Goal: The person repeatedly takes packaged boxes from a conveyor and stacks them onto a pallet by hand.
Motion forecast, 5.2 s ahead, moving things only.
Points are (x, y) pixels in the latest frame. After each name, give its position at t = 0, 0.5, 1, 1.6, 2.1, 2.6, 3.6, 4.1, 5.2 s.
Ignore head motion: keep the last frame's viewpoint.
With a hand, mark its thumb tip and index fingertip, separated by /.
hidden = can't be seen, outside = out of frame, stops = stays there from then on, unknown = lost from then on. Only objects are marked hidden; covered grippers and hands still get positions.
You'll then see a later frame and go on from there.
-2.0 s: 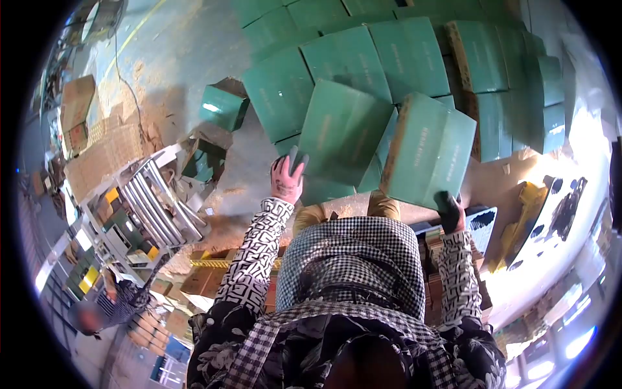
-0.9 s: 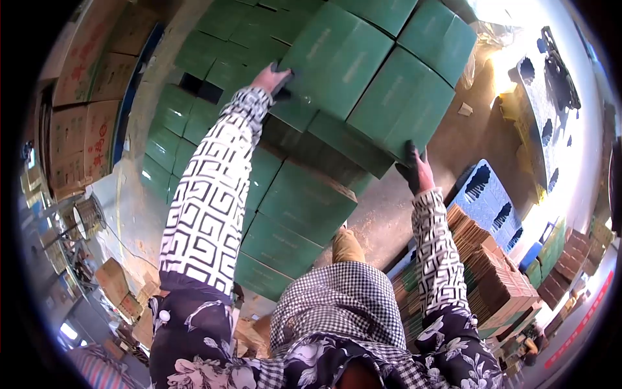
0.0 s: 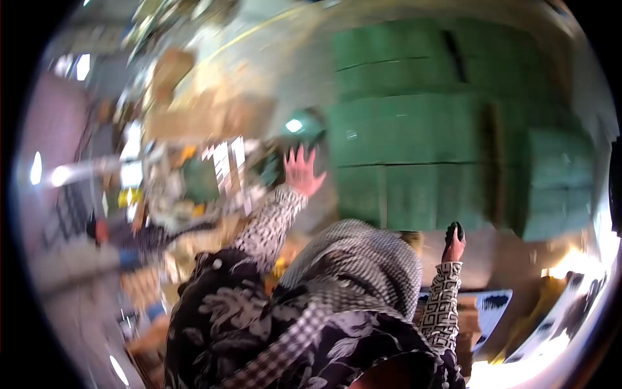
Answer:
green cardboard box: (202, 180) (190, 182) (227, 199) (405, 236) (503, 215) (481, 202) stops
green cardboard box: hidden (169, 185) (169, 185) (230, 161) (507, 156) (481, 143) stops
green cardboard box: hidden hidden hidden hidden hidden hidden (187, 176) (228, 178) (403, 200)
green cardboard box: hidden hidden hidden hidden hidden hidden (189, 177) (189, 177) (393, 142)
left hand: (327, 176)/(315, 151) (221, 191)/(201, 183) (212, 193)/(207, 191) (227, 172)/(234, 171) (494, 132)/(497, 124) (498, 148)/(500, 130) (182, 202)/(178, 195) (186, 167)/(192, 168) (371, 120)/(372, 114)
right hand: (457, 228)/(456, 223) (276, 184)/(281, 175) (244, 207)/(260, 180) (401, 261)/(401, 255) (493, 238)/(494, 237) (495, 241)/(498, 235) (212, 170)/(222, 148) (239, 187)/(259, 168) (395, 222)/(400, 222)

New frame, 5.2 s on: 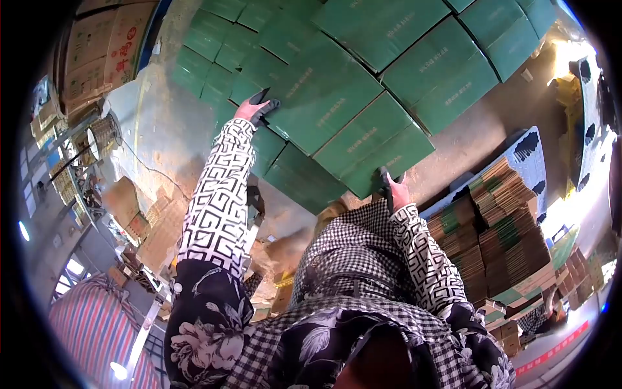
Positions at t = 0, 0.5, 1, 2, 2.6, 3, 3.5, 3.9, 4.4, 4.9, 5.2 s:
green cardboard box: (374, 146) (364, 156) stops
green cardboard box: (316, 92) (318, 110) stops
green cardboard box: hidden (200, 280) (200, 280) (258, 269) (333, 206) (326, 200) (301, 202) stops
green cardboard box: hidden hidden hidden (200, 278) (267, 176) (281, 160) (239, 174) stops
green cardboard box: hidden hidden hidden hidden hidden hidden (200, 277) (200, 277) (214, 244) (222, 261) (227, 257)
green cardboard box: hidden hidden hidden hidden hidden hidden hidden hidden (182, 305) (191, 286) (197, 262)
left hand: (273, 103)/(270, 94) (257, 158)/(235, 143) (215, 277)/(200, 283) (207, 296)/(211, 287) (238, 183)/(236, 163) (249, 154)/(239, 142) (286, 212)/(272, 187) (185, 269)/(170, 267) (206, 308)/(201, 306) (200, 288)/(202, 283) (203, 277)/(207, 268)
right hand: (385, 172)/(391, 166) (379, 184)/(384, 172) (250, 252)/(248, 242) (276, 287)/(281, 265) (335, 237)/(335, 229) (337, 218)/(335, 210) (352, 207)/(356, 184) (348, 236)/(350, 233) (210, 261)/(215, 253) (229, 271)/(229, 264) (262, 290)/(262, 272)

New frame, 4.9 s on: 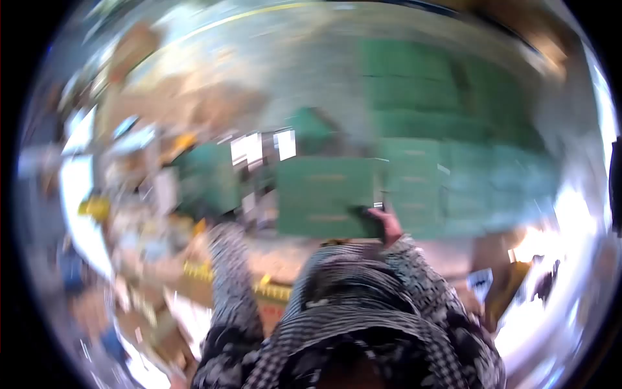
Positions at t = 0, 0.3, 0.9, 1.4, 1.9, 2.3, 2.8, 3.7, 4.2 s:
green cardboard box: (326, 196) (452, 200) (462, 177) (463, 168) (463, 168) (463, 168) (443, 173) (449, 176) (515, 181)
green cardboard box: (206, 180) (280, 169) (416, 177) (416, 177) (416, 177) (416, 177) (416, 177) (400, 172) (487, 177)
green cardboard box: (311, 131) (311, 131) (311, 131) (311, 131) (282, 123) (276, 142) (324, 173) (342, 165) (447, 171)
left hand: (217, 194)/(219, 190) (272, 188)/(278, 184) (365, 180)/(357, 174) (280, 165)/(273, 163) (281, 135)/(283, 139) (268, 172)/(270, 173) (304, 204)/(302, 198) (310, 198)/(299, 182) (426, 198)/(417, 182)
right hand: (372, 212)/(369, 206) (457, 238)/(455, 228) (456, 204)/(457, 207) (347, 168)/(359, 152) (342, 157)/(354, 140) (338, 167)/(348, 149) (453, 180)/(472, 172) (470, 189)/(473, 178) (530, 190)/(526, 189)

